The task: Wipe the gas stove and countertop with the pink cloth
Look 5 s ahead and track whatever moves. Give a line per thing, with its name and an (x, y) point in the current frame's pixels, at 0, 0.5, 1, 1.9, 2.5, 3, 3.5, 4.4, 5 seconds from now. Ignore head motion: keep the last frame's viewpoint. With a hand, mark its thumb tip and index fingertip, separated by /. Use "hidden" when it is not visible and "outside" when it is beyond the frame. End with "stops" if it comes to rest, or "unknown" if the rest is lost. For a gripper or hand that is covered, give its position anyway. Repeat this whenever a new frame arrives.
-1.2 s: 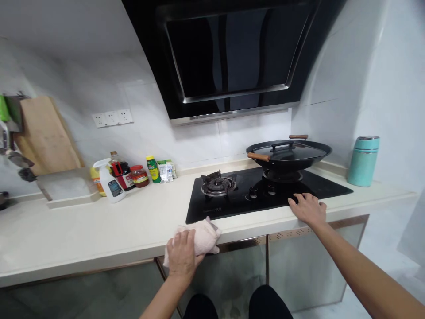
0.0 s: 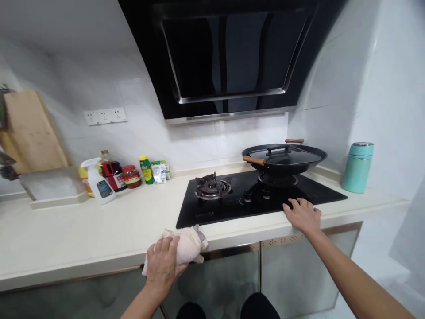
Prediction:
pink cloth: (179, 247) (249, 234) (246, 235) (318, 224) (296, 207) (288, 197) (271, 214) (233, 210) (173, 234)
left hand: (178, 258)/(179, 239) (254, 238)/(254, 227) (189, 232)/(194, 228) (169, 227)/(169, 230) (170, 229)/(169, 233) (170, 228)/(169, 233) (170, 229)/(170, 233) (169, 230)/(169, 234) (158, 226)/(159, 215)
right hand: (287, 204)/(289, 201) (265, 226)/(262, 212) (227, 269)/(222, 234) (313, 216)/(316, 214) (285, 203)/(281, 194) (275, 191)/(273, 186) (260, 202)/(265, 205) (218, 204)/(223, 202) (155, 225)/(153, 223)

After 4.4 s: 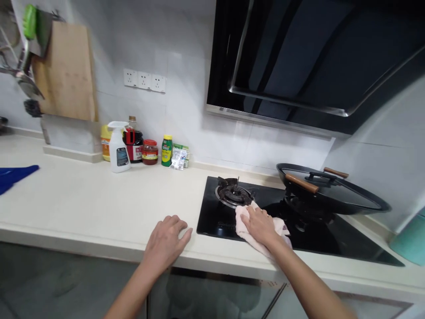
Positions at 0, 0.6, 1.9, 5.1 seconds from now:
pink cloth: (260, 229) (192, 236) (192, 186) (185, 218)
glass lid with black handle: (327, 187) (327, 187) (327, 187) (249, 167)
left hand: (189, 229)/(186, 233) (179, 220)/(180, 207) (203, 188)/(203, 183) (203, 226)/(205, 217)
right hand: (244, 216)/(247, 213) (175, 218)/(171, 213) (254, 249)/(251, 236) (251, 140)/(256, 136)

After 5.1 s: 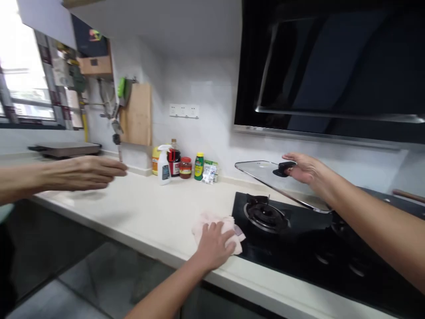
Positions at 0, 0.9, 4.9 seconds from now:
pink cloth: (216, 231) (219, 237) (221, 206)
glass lid with black handle: (282, 184) (164, 181) (71, 146)
left hand: (233, 243)/(234, 234) (236, 249)/(233, 241) (233, 208)/(228, 202)
right hand: (282, 158)/(287, 154) (164, 151)/(165, 152) (357, 294)/(350, 288)

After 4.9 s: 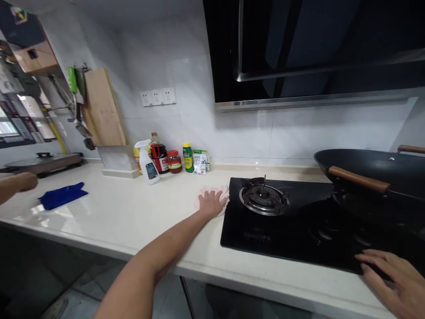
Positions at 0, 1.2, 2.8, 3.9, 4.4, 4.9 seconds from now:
pink cloth: (214, 197) (133, 249) (135, 258) (245, 272) (206, 262) (305, 284)
left hand: (226, 198)/(221, 192) (146, 243)/(142, 236) (145, 267)/(144, 241) (236, 278)/(250, 262) (208, 274)/(211, 251) (317, 292)/(318, 283)
right hand: (362, 268)/(355, 260) (355, 260)/(349, 246) (353, 258)/(345, 245) (356, 255)/(346, 244) (358, 255)/(351, 244) (363, 260)/(353, 250)

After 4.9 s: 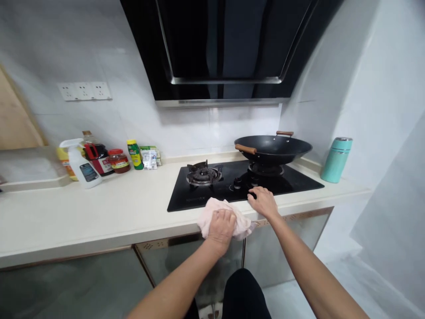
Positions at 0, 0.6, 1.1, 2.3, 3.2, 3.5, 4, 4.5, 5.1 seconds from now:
pink cloth: (224, 219) (223, 234) (188, 237) (296, 215) (221, 234) (215, 258) (202, 256) (206, 236) (188, 225)
left hand: (229, 220)/(231, 216) (222, 232)/(230, 215) (171, 203)/(172, 203) (181, 206)/(179, 204) (215, 272)/(202, 233) (192, 259)/(197, 243) (198, 212)/(197, 221) (201, 200)/(200, 208) (172, 202)/(167, 211)
right hand: (250, 195)/(249, 192) (227, 231)/(227, 210) (175, 240)/(174, 218) (294, 212)/(292, 196) (215, 209)/(221, 207) (217, 228)/(224, 227) (214, 253)/(220, 220) (220, 243)/(217, 222) (232, 208)/(227, 210)

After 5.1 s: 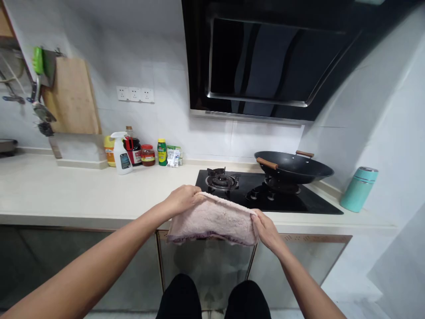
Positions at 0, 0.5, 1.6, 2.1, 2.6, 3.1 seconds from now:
pink cloth: (212, 221) (212, 197) (205, 203) (219, 203) (234, 193) (245, 186)
left hand: (204, 197)/(198, 204) (193, 175)/(192, 178) (186, 202)/(185, 198) (189, 204)/(187, 203) (188, 204)/(187, 205) (184, 201)/(183, 204)
right hand: (252, 214)/(246, 215) (237, 175)/(234, 178) (231, 194)/(229, 193) (223, 193)/(232, 188) unknown

